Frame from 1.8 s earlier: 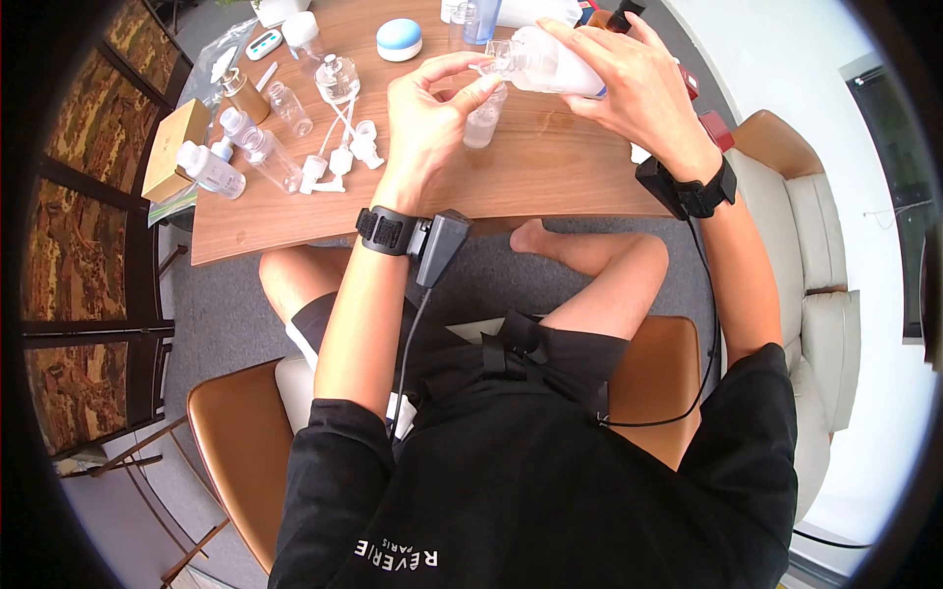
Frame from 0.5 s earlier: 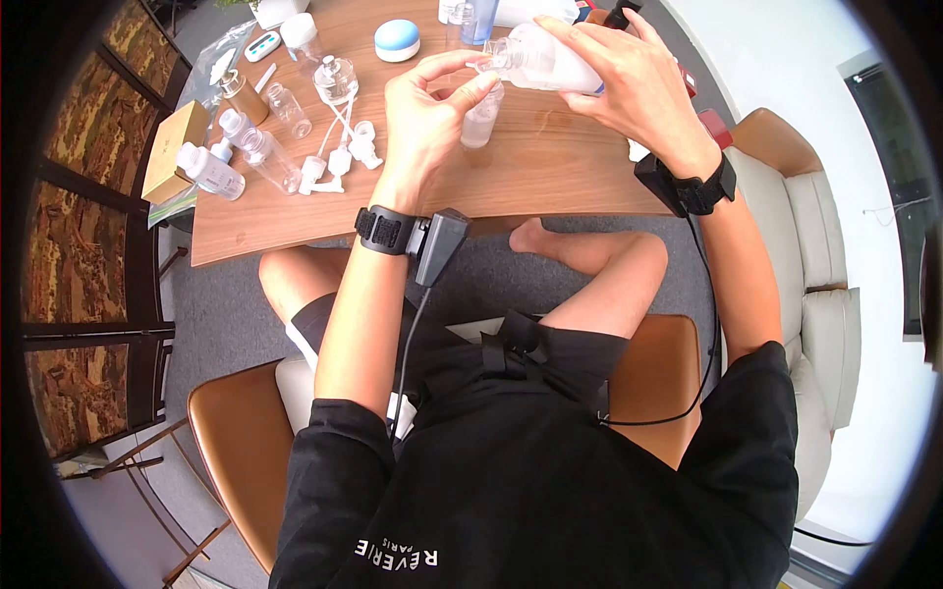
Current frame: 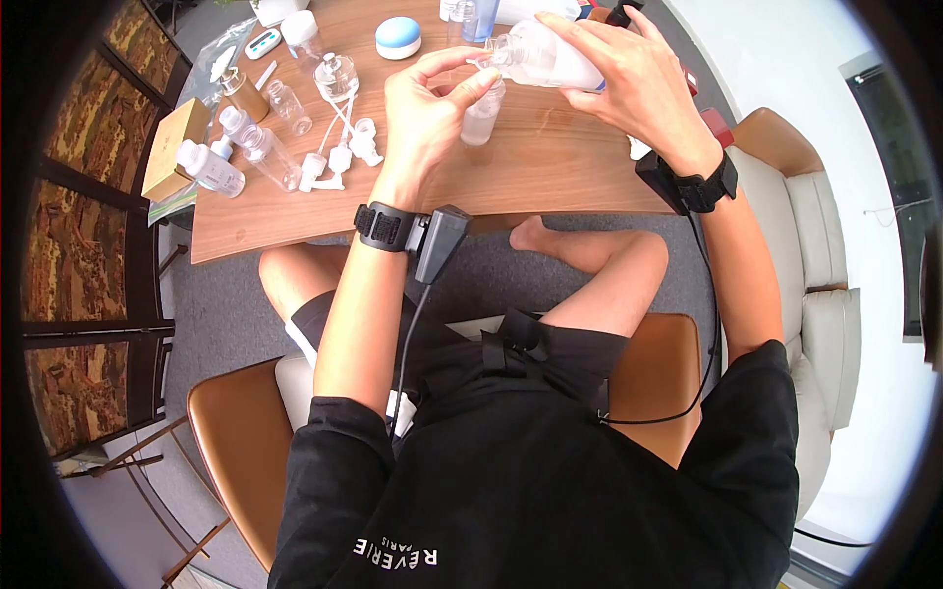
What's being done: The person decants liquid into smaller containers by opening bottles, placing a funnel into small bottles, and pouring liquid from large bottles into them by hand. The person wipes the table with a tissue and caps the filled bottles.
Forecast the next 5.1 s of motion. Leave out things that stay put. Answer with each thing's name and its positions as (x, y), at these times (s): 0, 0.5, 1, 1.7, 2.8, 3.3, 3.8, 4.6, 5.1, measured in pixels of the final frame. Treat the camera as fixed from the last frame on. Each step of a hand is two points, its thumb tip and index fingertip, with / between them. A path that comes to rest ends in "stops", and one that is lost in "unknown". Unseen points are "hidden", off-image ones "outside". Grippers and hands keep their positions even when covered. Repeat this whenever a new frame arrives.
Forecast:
large clear bottle with blue and white label: (550, 56) (550, 56) (549, 56) (549, 56) (551, 54) (551, 55) (551, 54) (552, 60) (590, 76)
right hand: (575, 90)/(546, 16) (576, 91)/(547, 17) (575, 90)/(548, 18) (575, 90)/(545, 18) (576, 89)/(546, 14) (577, 89)/(548, 15) (577, 90)/(547, 15) (565, 99)/(543, 18) (573, 81)/(611, 29)

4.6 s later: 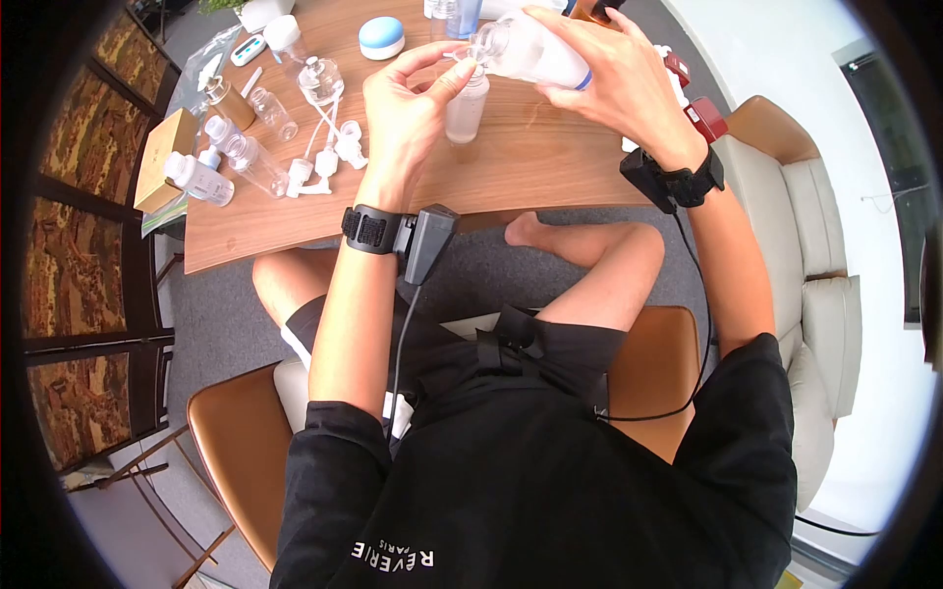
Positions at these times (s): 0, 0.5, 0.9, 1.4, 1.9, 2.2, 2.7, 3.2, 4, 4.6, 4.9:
large clear bottle with blue and white label: (536, 53) (577, 68) stops
small clear funnel: (463, 56) (465, 59) (467, 70) (469, 71) (460, 71) (452, 62) (457, 52) (459, 57) (458, 50) outside (621, 4)
left hand: (475, 66)/(464, 42) (470, 71)/(461, 48) (465, 85)/(453, 49) (482, 93)/(469, 42) (471, 81)/(460, 38) (463, 73)/(448, 31) (464, 64)/(453, 21) (471, 69)/(454, 27) (470, 63)/(452, 19) outside (639, 13)/outside
right hand: (552, 92)/(525, 10) (560, 73)/(598, 19) (569, 79)/(624, 37) (625, 121)/(608, 135) (617, 123)/(603, 141) unknown

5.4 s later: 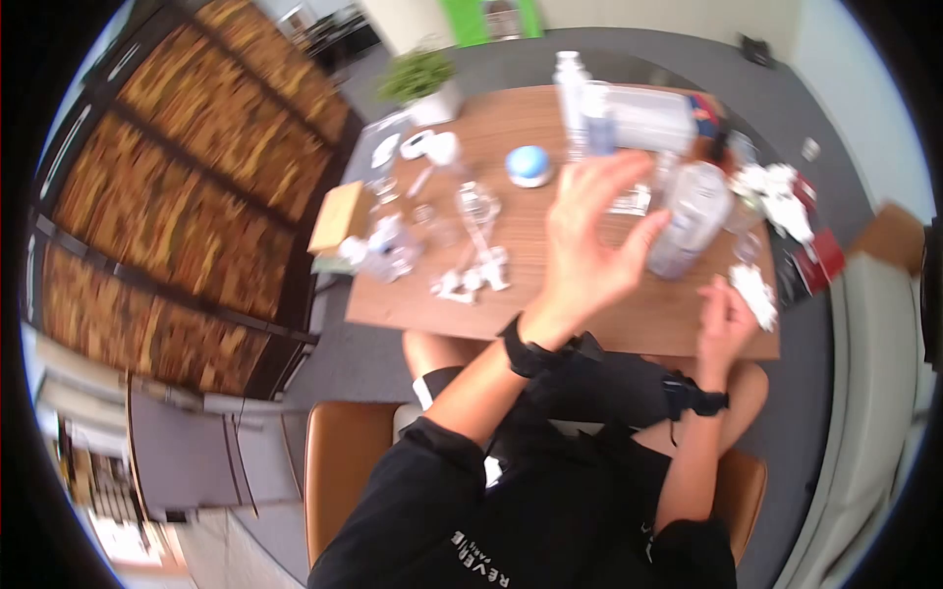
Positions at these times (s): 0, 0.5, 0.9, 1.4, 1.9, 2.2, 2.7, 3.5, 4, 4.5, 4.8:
small white cap: (498, 255) (498, 255) (511, 246) (531, 233) (556, 216) (581, 229) (500, 219) (523, 259) stops
left hand: (657, 220)/(642, 169) (466, 294)/(464, 282) (506, 263)/(503, 247) (509, 255)/(509, 248) (558, 224)/(555, 210) (578, 240)/(575, 220) (510, 223)/(505, 210) (472, 273)/(485, 253) (461, 319)/(456, 296) (474, 298)/(495, 267) (477, 290)/(501, 269)

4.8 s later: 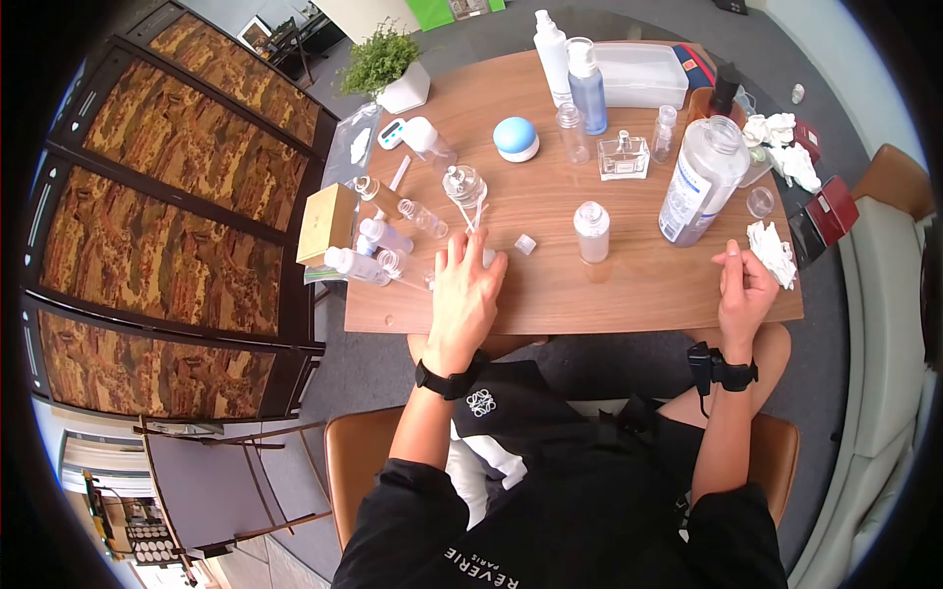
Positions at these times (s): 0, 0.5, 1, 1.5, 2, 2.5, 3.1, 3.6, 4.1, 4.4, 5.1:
white pump top with dip tube: (489, 258) (481, 181) (561, 174) (594, 209) stops
left hand: (477, 282)/(500, 255) (477, 193)/(450, 159) (564, 189)/(535, 145) (596, 226)/(585, 194) (603, 225)/(581, 170) (605, 216)/(578, 161) (619, 228)/(583, 158) (607, 232)/(580, 169) (600, 222)/(576, 178) (600, 224)/(576, 183) (598, 220)/(586, 181)
right hand: (730, 243)/(715, 262) (729, 243)/(715, 261) (728, 243)/(716, 261) (728, 243)/(715, 262) (715, 250)/(711, 267) (591, 252)/(615, 206) (596, 245)/(607, 204) (596, 242)/(603, 197) stops

